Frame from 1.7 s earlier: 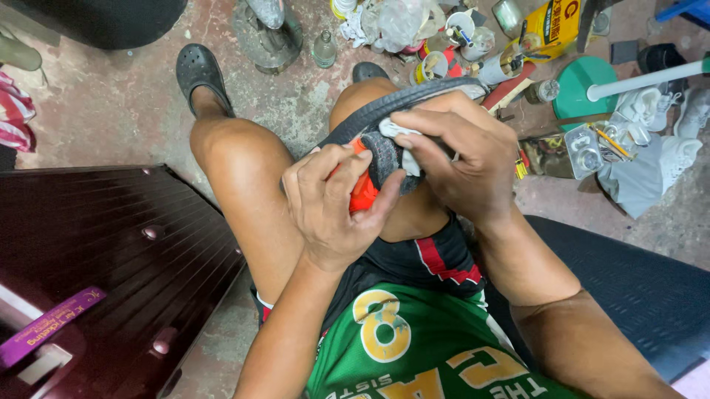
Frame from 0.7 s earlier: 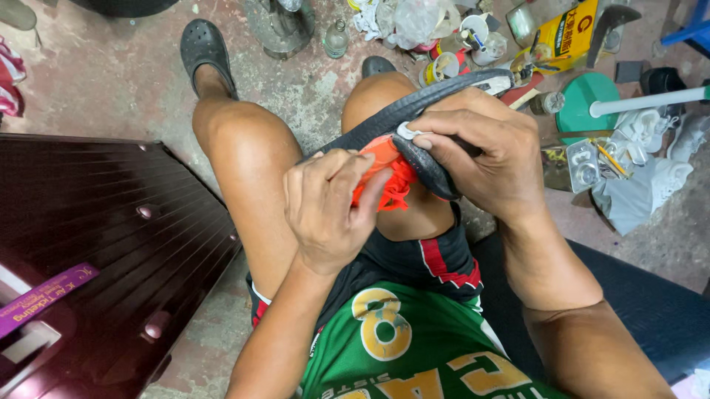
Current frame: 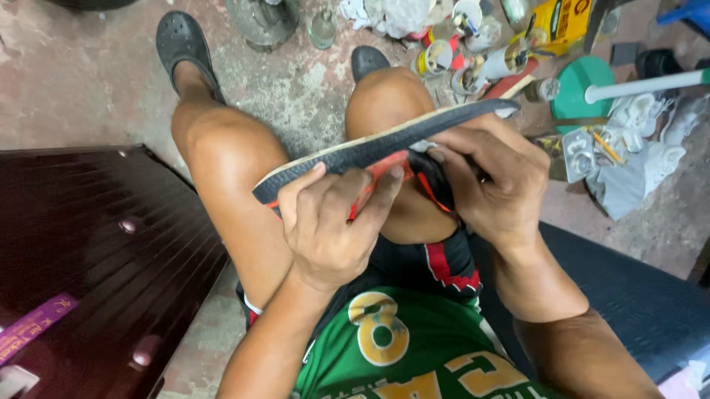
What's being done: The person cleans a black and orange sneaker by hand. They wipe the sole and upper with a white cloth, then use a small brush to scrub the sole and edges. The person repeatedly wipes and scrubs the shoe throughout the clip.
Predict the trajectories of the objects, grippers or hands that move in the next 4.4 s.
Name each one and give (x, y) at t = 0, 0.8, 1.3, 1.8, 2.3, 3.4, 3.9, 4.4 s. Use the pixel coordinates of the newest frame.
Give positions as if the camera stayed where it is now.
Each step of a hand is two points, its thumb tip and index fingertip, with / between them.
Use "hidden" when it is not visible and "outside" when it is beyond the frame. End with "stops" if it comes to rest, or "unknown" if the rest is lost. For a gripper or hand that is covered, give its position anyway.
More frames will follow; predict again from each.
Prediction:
black and orange sneaker: (386, 155) (377, 151) (370, 154) (370, 156) (383, 153) (407, 145) (385, 157) (384, 146)
white cloth: (422, 145) (392, 143) (388, 144) (383, 145) (404, 147) (416, 180) (416, 181) (406, 176)
left hand: (382, 194)/(395, 163) (384, 163)/(345, 151) (380, 170)/(334, 128) (364, 166)/(337, 126) (367, 162)/(345, 126) (380, 149)/(386, 130) (408, 197)/(397, 175) (409, 198)/(386, 180)
right hand: (441, 142)/(440, 131) (400, 149)/(405, 140) (393, 147)/(388, 143) (398, 151)/(394, 151) (425, 156)/(426, 153) (430, 193)/(434, 181) (422, 188)/(432, 176) (421, 185)/(418, 167)

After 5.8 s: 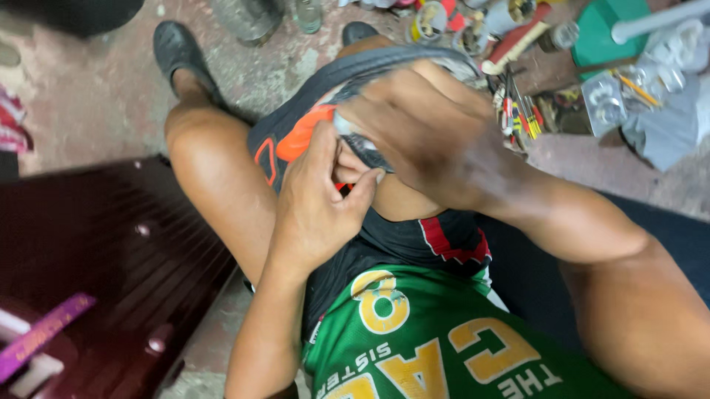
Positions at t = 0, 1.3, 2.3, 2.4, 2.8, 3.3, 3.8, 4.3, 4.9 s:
black and orange sneaker: (333, 113) (347, 102) (351, 96) (359, 95) (358, 102) (360, 106) (362, 99) (365, 95) (358, 93)
white cloth: (343, 123) (405, 175) (425, 170) (423, 150) (387, 160) (402, 163) (428, 157) (423, 156) (410, 133)
left hand: (376, 172)/(349, 150) (358, 160)/(358, 124) (344, 131)/(350, 125) (348, 135)/(350, 121) (373, 150)/(358, 117) (361, 145)/(360, 117) (357, 135)/(359, 105) (351, 125)/(354, 105) (347, 129)/(347, 106)
right hand: (372, 138)/(350, 110) (429, 191)/(403, 174) (431, 170)/(422, 161) (429, 166)/(427, 156) (398, 157)/(387, 133) (412, 171)/(406, 152) (433, 173)/(424, 158) (429, 157)/(426, 152) (414, 142)/(405, 128)

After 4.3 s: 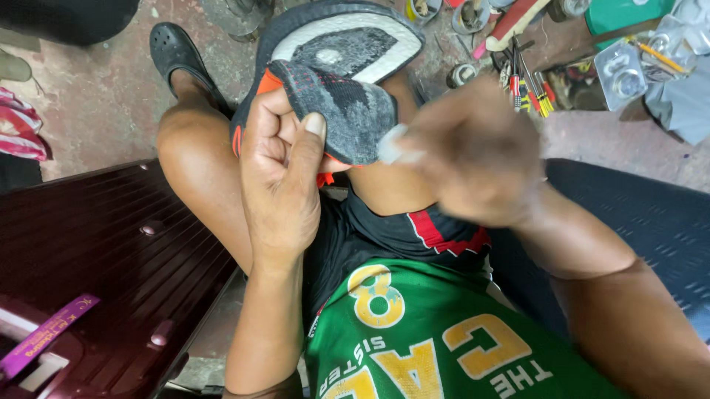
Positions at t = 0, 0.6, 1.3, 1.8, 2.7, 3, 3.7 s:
black and orange sneaker: (324, 86) (320, 84) (324, 82) (332, 84) (267, 115) (280, 105) (295, 73)
white cloth: (393, 145) (376, 123) (385, 106) (467, 123) (514, 39) (488, 40) (426, 16)
left hand: (314, 120)/(315, 98) (314, 123)/(310, 100) (316, 124)/(309, 97) (329, 144)/(299, 100) (265, 134)/(259, 123) (270, 110)/(268, 108) (306, 63)/(307, 62)
right hand: (400, 146)/(393, 141) (382, 131)/(368, 119) (400, 112)/(389, 95) (481, 112)/(470, 110) (538, 10)/(526, 14) (501, 9)/(498, 13) outside

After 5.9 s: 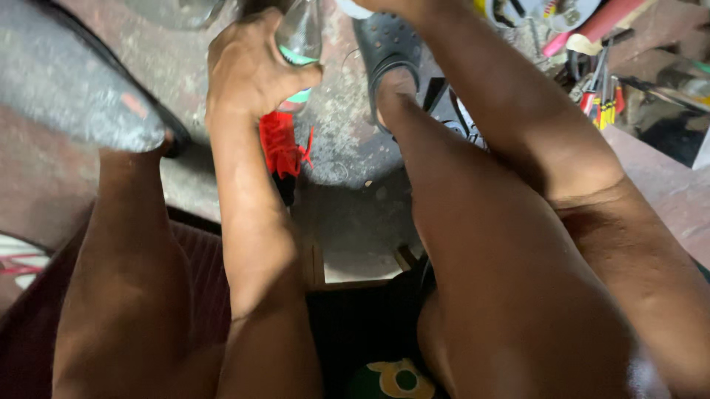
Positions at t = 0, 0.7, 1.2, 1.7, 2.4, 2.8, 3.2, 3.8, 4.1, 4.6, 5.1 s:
black and orange sneaker: (283, 139) (283, 139) (283, 139) (284, 136) outside outside outside outside outside outside outside
white cloth: hidden hidden (441, 79) (533, 144) outside outside outside outside outside outside outside
small clear glass bottle: (297, 50) (278, 13) (270, 9) outside stops
left hand: (313, 74)/(283, 36) (289, 21)/(259, 2) (287, 7)/(261, 8) (262, 79)/(244, 88) outside outside outside outside outside outside outside

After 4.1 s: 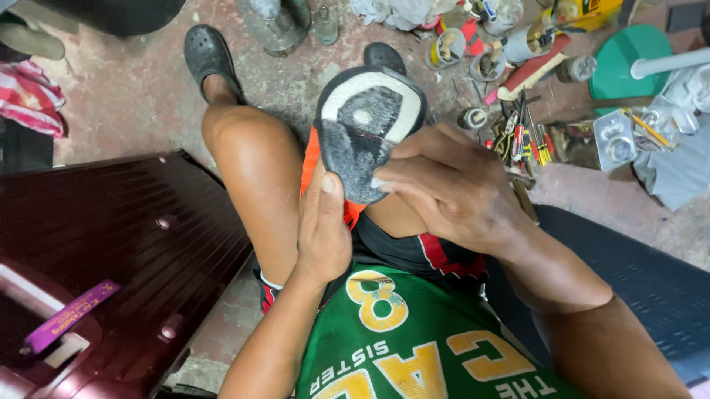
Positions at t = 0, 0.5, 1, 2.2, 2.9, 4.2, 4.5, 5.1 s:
black and orange sneaker: (357, 142) (327, 144) (355, 139) (348, 148) (344, 148) (339, 144) (347, 144) (344, 158)
white cloth: (378, 183) (381, 198) (362, 179) (360, 185) (395, 154) (414, 169) (387, 206) (388, 162)
left hand: (326, 179)/(349, 135) (285, 173)/(322, 134) (340, 198)/(353, 149) (361, 192)/(356, 169) (352, 195)/(326, 156) (362, 193)/(317, 152) (354, 190)/(320, 153) (362, 195)/(342, 164)
right hand: (380, 188)/(372, 168) (373, 201)/(364, 185) (377, 180)/(364, 169) (380, 183)/(369, 165) (402, 168)/(381, 143) (396, 157)/(389, 143) (388, 185)/(380, 170) (406, 168)/(393, 151)

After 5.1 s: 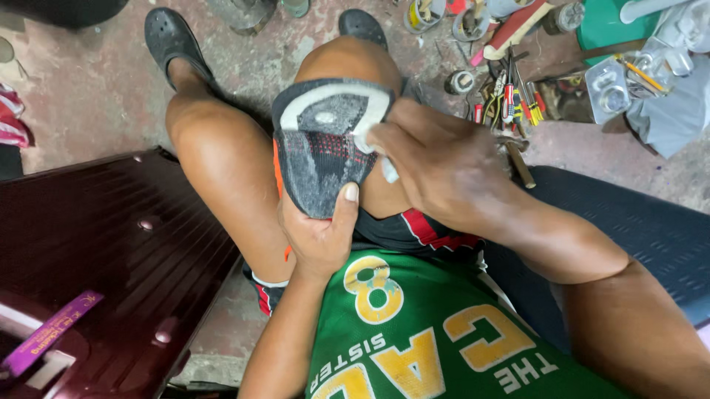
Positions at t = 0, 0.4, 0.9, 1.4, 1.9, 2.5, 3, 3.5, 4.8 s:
black and orange sneaker: (326, 144) (324, 142) (324, 137) (318, 134) (321, 130) (324, 127) (312, 123) (321, 128) (323, 139)
white cloth: (374, 146) (357, 182) (353, 173) (388, 180) (375, 174) (351, 187) (339, 221) (351, 182) (312, 177)
left hand: (349, 182)/(326, 150) (346, 184)/(322, 154) (341, 192)/(328, 158) (333, 192)/(313, 152) (326, 192)/(312, 144) (325, 187)/(306, 137) (293, 180)/(308, 137) (318, 186)/(325, 140) (366, 198)/(334, 148)
right hand: (393, 151)/(378, 134) (371, 170)/(356, 156) (370, 175)/(355, 161) (376, 169)/(370, 151) (364, 163)/(357, 150) (352, 173)/(348, 162) (348, 203)/(336, 198) (344, 172)/(333, 159) (335, 186)/(322, 183)

